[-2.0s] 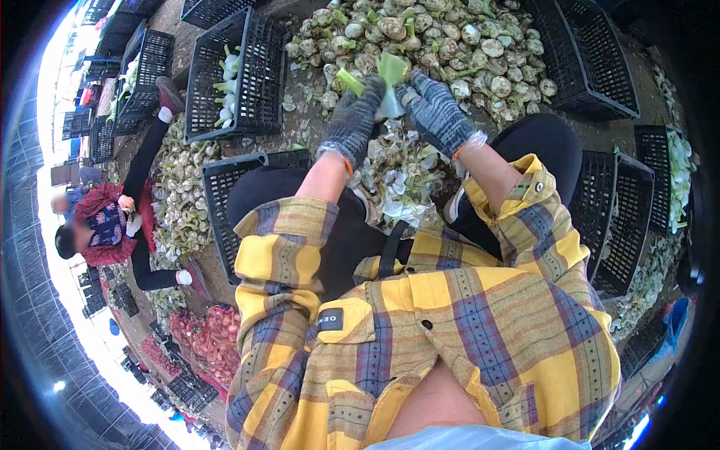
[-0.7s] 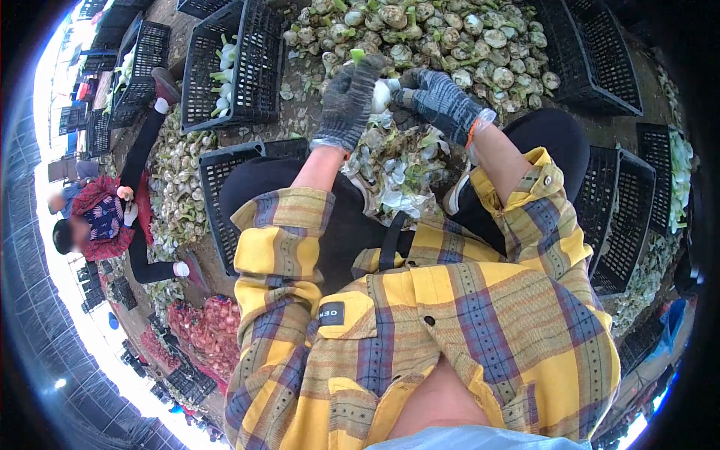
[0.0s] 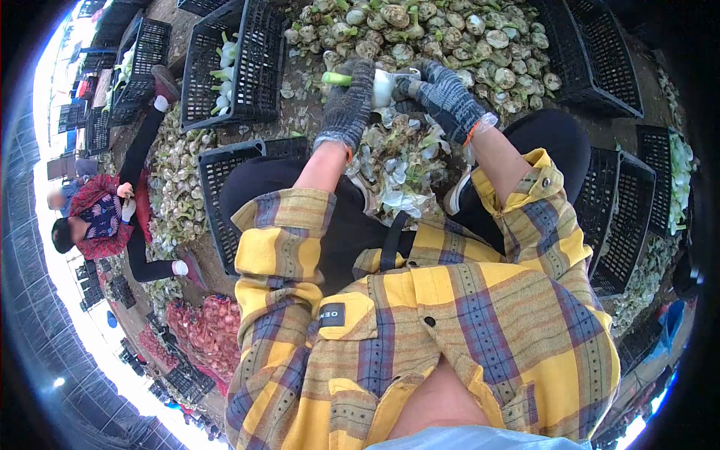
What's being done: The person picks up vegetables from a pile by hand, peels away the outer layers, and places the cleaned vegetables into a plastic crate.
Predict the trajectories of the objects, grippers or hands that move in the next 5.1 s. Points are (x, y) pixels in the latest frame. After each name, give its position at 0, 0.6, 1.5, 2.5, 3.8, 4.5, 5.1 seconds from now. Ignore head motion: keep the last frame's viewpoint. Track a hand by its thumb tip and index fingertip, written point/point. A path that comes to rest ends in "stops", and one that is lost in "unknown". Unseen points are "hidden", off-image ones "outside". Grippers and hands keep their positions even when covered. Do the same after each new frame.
garlic bulb with green stem: (378, 88) (373, 88) (371, 93) (358, 85) hidden hidden hidden
garlic bulb with green stem: hidden hidden hidden hidden hidden (352, 73) (377, 76)
left hand: (364, 63)/(366, 63) (354, 68)/(361, 60) (347, 64)/(365, 64) (333, 53)/(349, 54) (326, 69)/(340, 70) (319, 55)/(338, 51) (354, 59)/(351, 52)
right hand: (400, 82)/(395, 76) (440, 56)/(432, 52) (394, 76)/(383, 85) (379, 132)/(379, 122) (397, 26)/(409, 3) (366, 89)/(371, 46) (388, 62)/(396, 64)

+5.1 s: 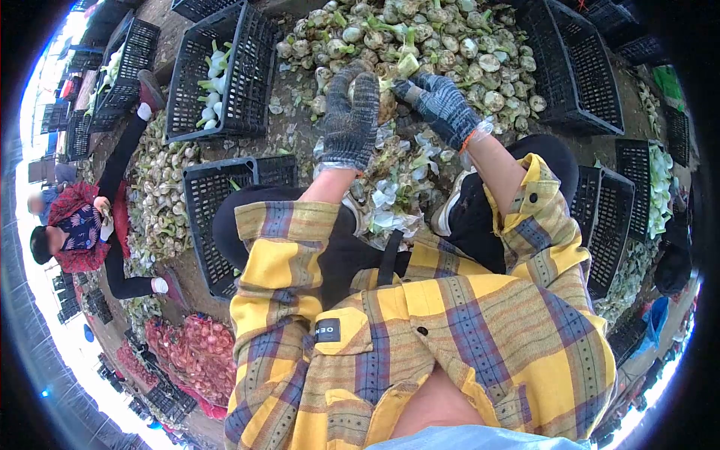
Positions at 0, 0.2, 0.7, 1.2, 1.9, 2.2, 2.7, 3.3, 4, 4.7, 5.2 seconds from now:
garlic bulb with green stem: (382, 99) (383, 100) (379, 100) (379, 99) (385, 115) (382, 113) (371, 110) (365, 110) (373, 119) (372, 117) (364, 113)
left hand: (363, 82)/(358, 73) (370, 82)/(359, 72) (360, 78)/(363, 75) (366, 81)/(385, 82) (385, 96)/(387, 91) (379, 93)/(383, 98) (362, 85)/(370, 88) (351, 81)/(365, 84) (363, 89)/(370, 99) (369, 95)/(375, 96) (354, 87)/(367, 85)
right hand: (395, 87)/(399, 88) (395, 89)/(399, 87) (403, 94)/(402, 94) (415, 81)/(413, 87) (421, 94)/(420, 93) (423, 90)/(420, 81) (427, 94)/(419, 88) (433, 106)/(433, 85) (395, 138)/(394, 118) (397, 131)/(399, 109) (405, 122)/(405, 94)

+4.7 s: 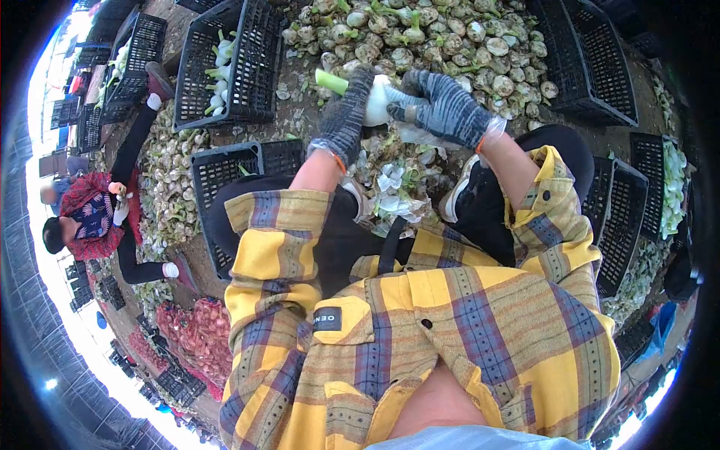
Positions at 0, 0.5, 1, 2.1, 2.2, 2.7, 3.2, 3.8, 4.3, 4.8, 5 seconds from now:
garlic bulb with green stem: (377, 101) (368, 97) (358, 94) (273, 87) (203, 73) (247, 173) (247, 173) hidden hidden hidden hidden
left hand: (367, 77)/(374, 78) (350, 69)/(365, 67) (338, 70)/(353, 68) (245, 81)/(267, 71) (180, 87)/(200, 65) (303, 62)/(326, 61) (319, 62)/(341, 61) (342, 54)/(355, 49) (334, 53)/(335, 46) (326, 52)/(341, 45) (325, 52)/(334, 44)
right hand: (395, 113)/(398, 91) (402, 103)/(404, 75) (426, 68)/(423, 66) (402, 167)/(402, 155) (405, 167)/(408, 159) (430, 81)/(443, 73) (436, 67)/(452, 68) (392, 50)/(395, 39) (360, 60)/(372, 76) (366, 57)/(376, 70) (367, 54)/(383, 74)

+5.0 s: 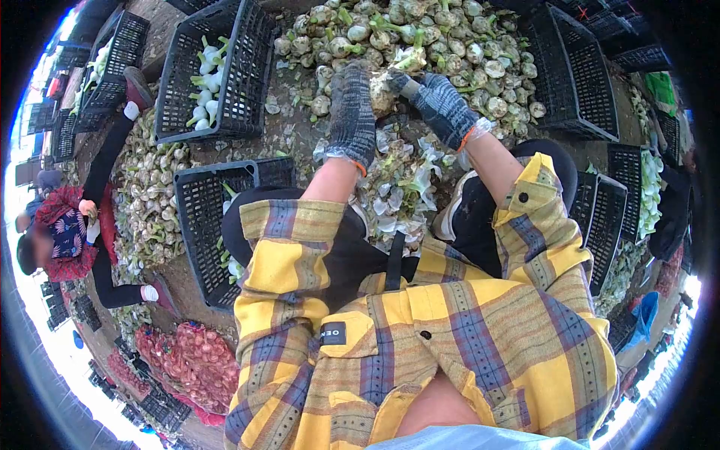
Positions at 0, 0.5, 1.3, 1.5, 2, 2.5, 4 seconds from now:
garlic bulb with green stem: (379, 93) (376, 97) (388, 96) (390, 98) (384, 104) (380, 101) (384, 114)
left hand: (355, 70)/(357, 61) (349, 71)/(362, 70) (376, 76)/(388, 81) (390, 83)/(387, 84) (390, 88)/(386, 91) (369, 76)/(380, 81) (379, 82)/(382, 77)
right hand: (395, 77)/(403, 98) (397, 97)/(407, 88) (422, 78)/(419, 78) (424, 91)/(417, 89) (418, 90)/(421, 76) (448, 71)/(437, 73) (419, 123)/(414, 97)

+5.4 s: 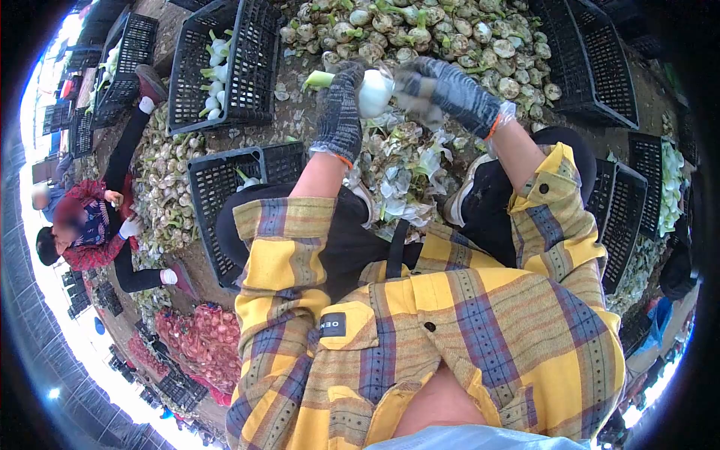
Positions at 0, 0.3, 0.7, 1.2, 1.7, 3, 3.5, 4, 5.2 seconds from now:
garlic bulb with green stem: (374, 92) (375, 96) (335, 92) (205, 78) stops
garlic bulb with green stem: hidden hidden hidden hidden hidden (376, 72) (374, 74) (374, 77) (389, 79)
left hand: (352, 71)/(360, 66) (350, 70)/(362, 76) (303, 81)/(327, 77) (247, 64)/(278, 58) (326, 60)/(344, 59) (353, 51)/(357, 43) (349, 51)/(355, 39) (340, 54)/(369, 52) (376, 64)/(386, 67)
right hand: (399, 83)/(395, 80) (397, 99)/(402, 88) (406, 135)/(402, 115) (431, 90)/(436, 81) (478, 60)/(482, 55) (390, 60)/(395, 73) (391, 67)/(400, 65) (385, 60)/(402, 74) (412, 67)/(412, 67)

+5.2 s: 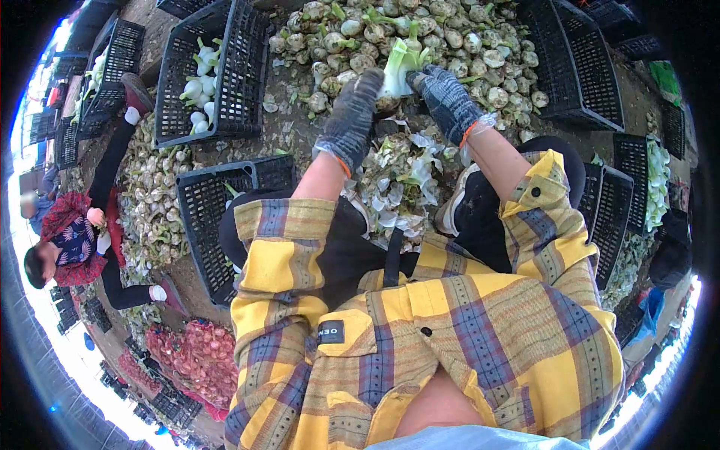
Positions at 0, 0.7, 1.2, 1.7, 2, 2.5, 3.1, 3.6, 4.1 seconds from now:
garlic bulb with green stem: (387, 92) (384, 91) (356, 84) (369, 98) (387, 111) (388, 101) (388, 112) (370, 105) (370, 103)
left hand: (376, 78)/(383, 80) (372, 78)/(392, 81) (328, 68)/(349, 72) (342, 68)/(355, 68) (377, 82)/(380, 79) (383, 84)/(377, 81) (384, 83)/(379, 76) (343, 69)/(359, 68) (345, 79)/(358, 79)
right hand: (410, 81)/(408, 80) (415, 88)/(414, 77) (437, 62)/(423, 61) (398, 98)/(411, 72) (393, 98)/(397, 100) (408, 100)/(411, 89) (403, 106)/(400, 106) (414, 81)/(400, 85) (419, 79)/(410, 73)

